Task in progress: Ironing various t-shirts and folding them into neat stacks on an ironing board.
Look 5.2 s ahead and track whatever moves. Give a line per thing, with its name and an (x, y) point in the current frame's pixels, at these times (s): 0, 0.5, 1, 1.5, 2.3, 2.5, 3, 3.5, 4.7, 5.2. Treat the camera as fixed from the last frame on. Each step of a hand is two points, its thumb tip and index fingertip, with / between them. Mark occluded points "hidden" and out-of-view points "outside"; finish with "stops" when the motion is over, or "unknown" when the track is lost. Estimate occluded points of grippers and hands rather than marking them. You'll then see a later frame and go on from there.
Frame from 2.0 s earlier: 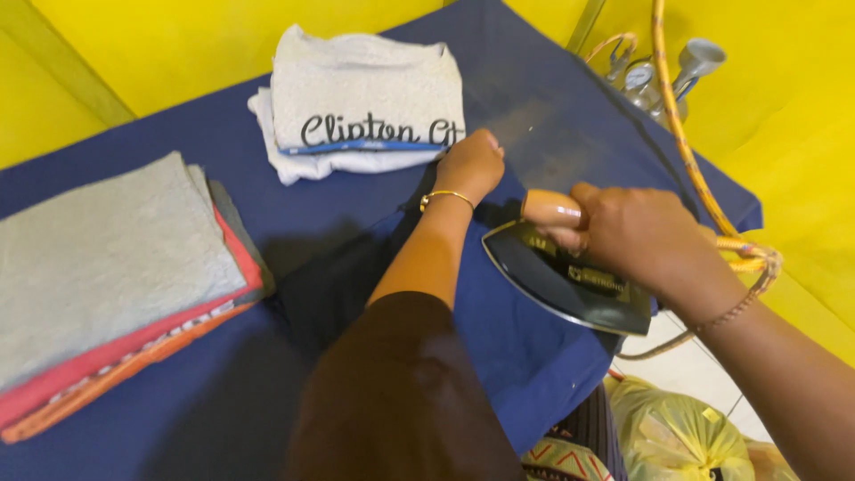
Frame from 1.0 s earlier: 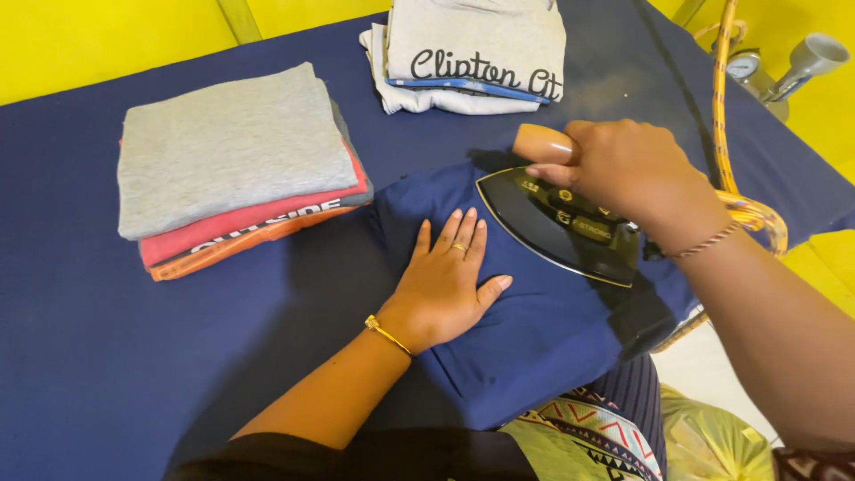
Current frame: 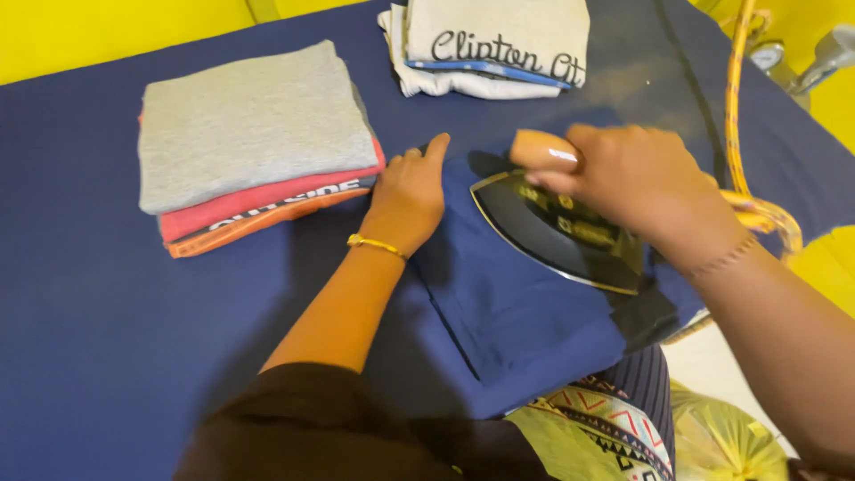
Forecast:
black steam iron with wooden handle: (568, 224) (588, 242) (593, 303) (615, 206) (692, 124) (690, 109) (718, 100) stops
navy t-shirt with blue butterfly print: (528, 281) (532, 278) (549, 241) (549, 241) (549, 241) (549, 241) (561, 245) (563, 240) (535, 221) (532, 240)
left hand: (424, 176)/(442, 138) (507, 362)/(495, 343) (529, 293)/(503, 299) (505, 230)/(482, 179) (556, 229)/(539, 180) (556, 225)/(538, 177) (558, 227)/(540, 177) (570, 219)/(551, 169) (472, 150)/(453, 113) (503, 138)/(501, 100)
right hand: (533, 180)/(588, 170) (557, 211)/(616, 199) (581, 279)/(614, 261) (589, 160)/(643, 149) (695, 58)/(727, 71) (693, 48)/(726, 66) (644, 175)/(672, 163) (670, 167)/(678, 170) (502, 305)/(502, 250) (563, 255)/(570, 222)

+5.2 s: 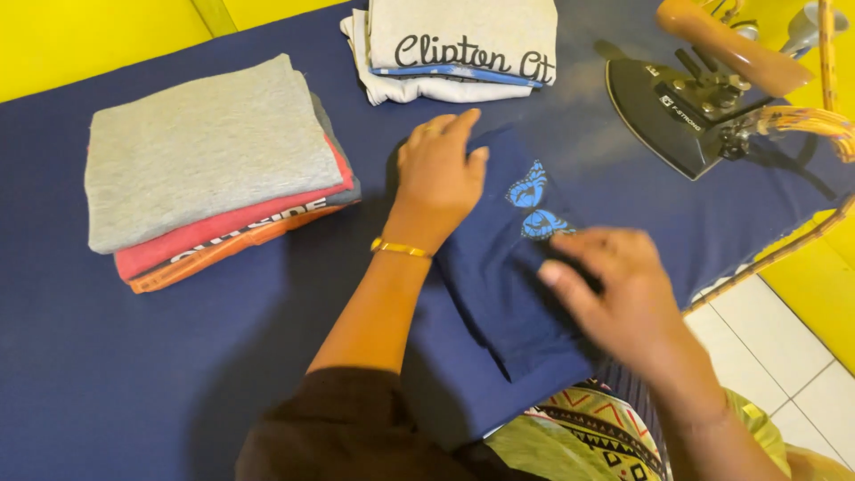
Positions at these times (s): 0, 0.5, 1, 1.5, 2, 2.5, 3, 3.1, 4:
navy t-shirt with blue butterfly print: (514, 261) (552, 228) (576, 226) (576, 226) (577, 225) (570, 219) (570, 215) (570, 215) (554, 225)
left hand: (481, 153)/(476, 113) (565, 119)/(549, 100) (581, 194)/(582, 160) (582, 210)/(578, 181) (577, 192)/(573, 180) (593, 224)/(581, 188) (590, 225)/(580, 187) (589, 225)/(579, 187) (484, 149)/(487, 130)
right hand: (546, 277)/(551, 241) (601, 216)/(607, 177) (569, 252)/(581, 206) (595, 328)/(581, 281) (603, 282)/(599, 271) (584, 318)/(586, 299) (582, 273)/(599, 226) (611, 246)/(620, 204) (527, 156)/(546, 123)

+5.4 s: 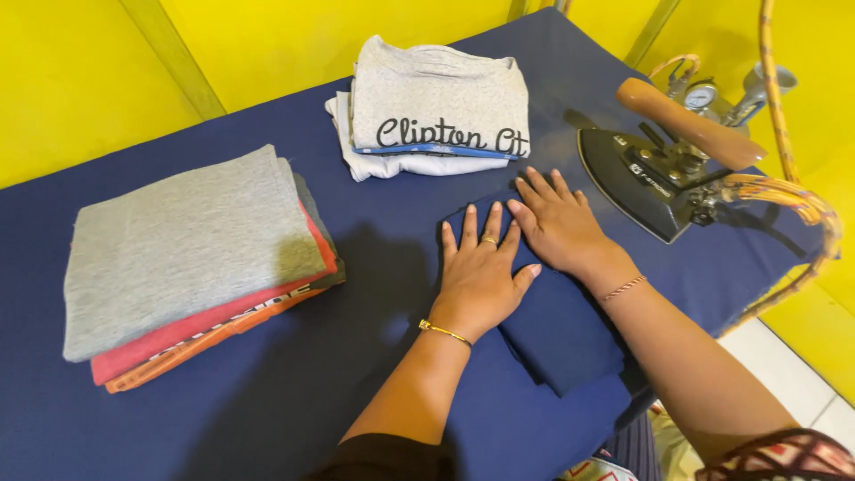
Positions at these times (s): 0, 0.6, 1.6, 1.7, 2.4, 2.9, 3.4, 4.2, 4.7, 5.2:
black steam iron with wooden handle: (661, 166) (661, 166) (658, 191) (651, 203) (599, 242) (575, 246) (562, 295) (574, 251) (623, 202) (627, 187)
left hand: (539, 266)/(515, 224) (569, 296)/(538, 248) (566, 295)/(534, 235) (563, 295)/(529, 231) (552, 292)/(514, 221) (464, 221)/(420, 174) (452, 202)/(407, 173) (487, 261)/(460, 217) (515, 262)/(495, 217) (518, 267)/(494, 220)
right hand: (513, 205)/(519, 183) (590, 163)/(592, 139) (650, 122)/(716, 173) (639, 132)/(713, 162) (569, 185)/(624, 189) (534, 199)/(592, 198) (522, 270)/(574, 255) (548, 199)/(583, 192) (601, 147)/(643, 150) (609, 143)/(608, 111)

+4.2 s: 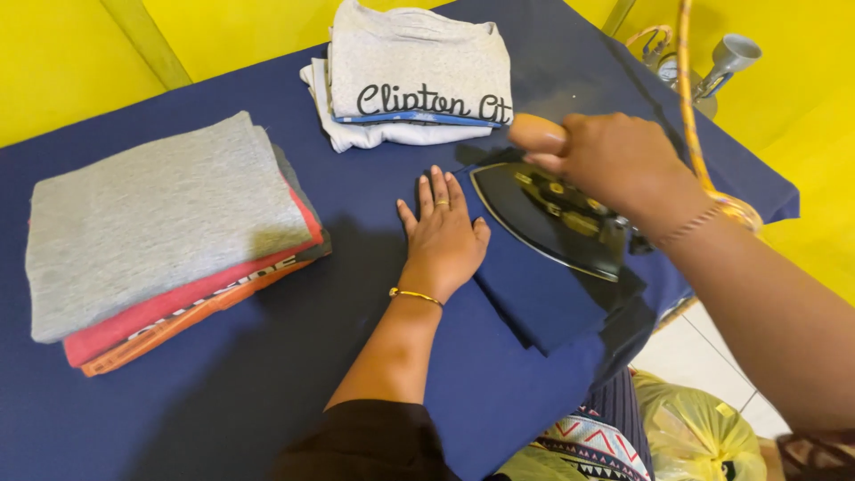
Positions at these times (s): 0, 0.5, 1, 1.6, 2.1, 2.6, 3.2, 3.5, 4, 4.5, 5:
black steam iron with wooden handle: (561, 210) (605, 162) (611, 145) (633, 138) stops
navy t-shirt with blue butterfly print: (548, 274) (548, 274) (548, 274) (587, 233) (536, 248) (527, 259) (539, 264) (523, 241) (526, 243) (527, 247) (532, 237)
left hand: (478, 223)/(449, 181) (506, 221)/(484, 178) (510, 226)/(483, 181) (517, 209)/(480, 162) (466, 181)/(445, 158) (456, 194)/(442, 190) (468, 207)/(448, 211) (472, 266)/(447, 270) (463, 238)/(461, 210) (470, 240)/(453, 225) (450, 229)/(456, 211)
right hand: (537, 156)/(571, 149) (586, 105)/(626, 108) (595, 99)/(593, 67) (605, 181)/(613, 156) (465, 303)/(461, 281) (489, 271)/(500, 225) (579, 255)/(582, 214) (553, 182)/(547, 147) (565, 195)/(576, 161) (551, 183)/(573, 156) (555, 180)/(573, 154)

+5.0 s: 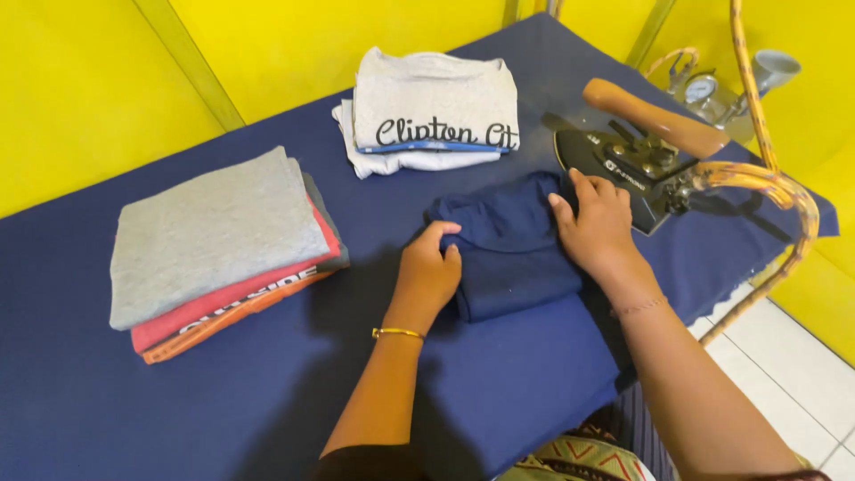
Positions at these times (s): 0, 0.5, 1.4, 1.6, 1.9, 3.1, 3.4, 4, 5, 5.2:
navy t-shirt with blue butterfly print: (510, 247) (518, 246) (519, 250) (528, 240) (533, 243) (521, 236) (522, 236) (525, 241) (526, 247) (513, 252)
left hand: (452, 245)/(458, 228) (450, 240)/(456, 221) (448, 238)/(453, 220) (446, 237)/(451, 219) (445, 238)/(448, 217) (460, 221)/(459, 204) (463, 219)/(465, 201) (445, 217)/(432, 192) stops
right hand: (555, 199)/(574, 174) (484, 241)/(500, 209) (469, 258)/(485, 217) (458, 283)/(473, 240) (446, 316)/(457, 260) (459, 308)/(475, 284) (482, 294)/(484, 268) (455, 326)/(451, 295) (482, 330)/(495, 278) (546, 275)/(549, 248)

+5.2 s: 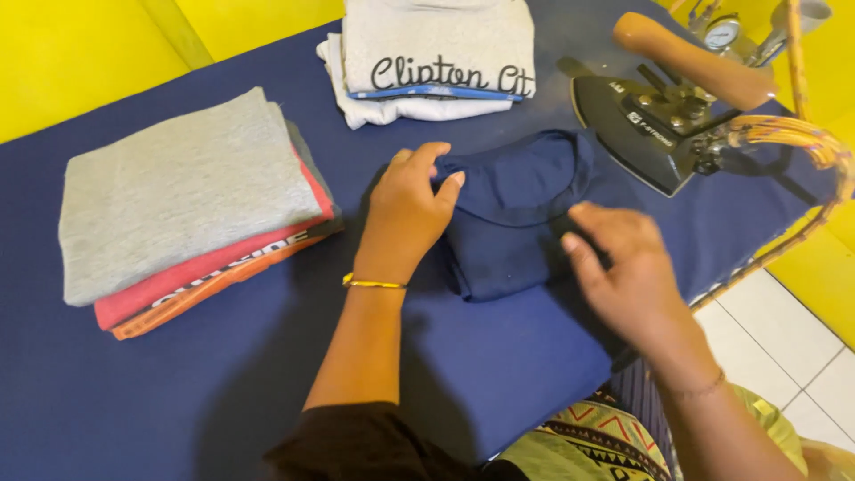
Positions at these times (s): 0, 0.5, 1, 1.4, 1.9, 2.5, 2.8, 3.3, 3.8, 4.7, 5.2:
black steam iron with wooden handle: (661, 116) (661, 116) (661, 116) (661, 116) (661, 116) (661, 116) (645, 119) (648, 132) (686, 142) (621, 184) (630, 194)
left hand: (459, 178)/(445, 151) (504, 274)/(466, 226) (479, 272)/(482, 239) (482, 279)/(461, 261) (491, 275)/(488, 248) (557, 263)/(523, 216) (594, 248)/(571, 195) (587, 253)/(557, 203) (587, 255)/(554, 203) (588, 256)/(547, 189) (586, 255)/(542, 186)
right hand: (564, 243)/(569, 213) (619, 218)/(634, 192) (637, 218)/(643, 193) (633, 214)/(639, 187) (608, 188)/(619, 162) (557, 188)/(566, 161) (664, 62)/(641, 35) (622, 56)/(664, 58) (689, 52)/(737, 82) (594, 116)/(636, 113) (597, 127)/(639, 121)

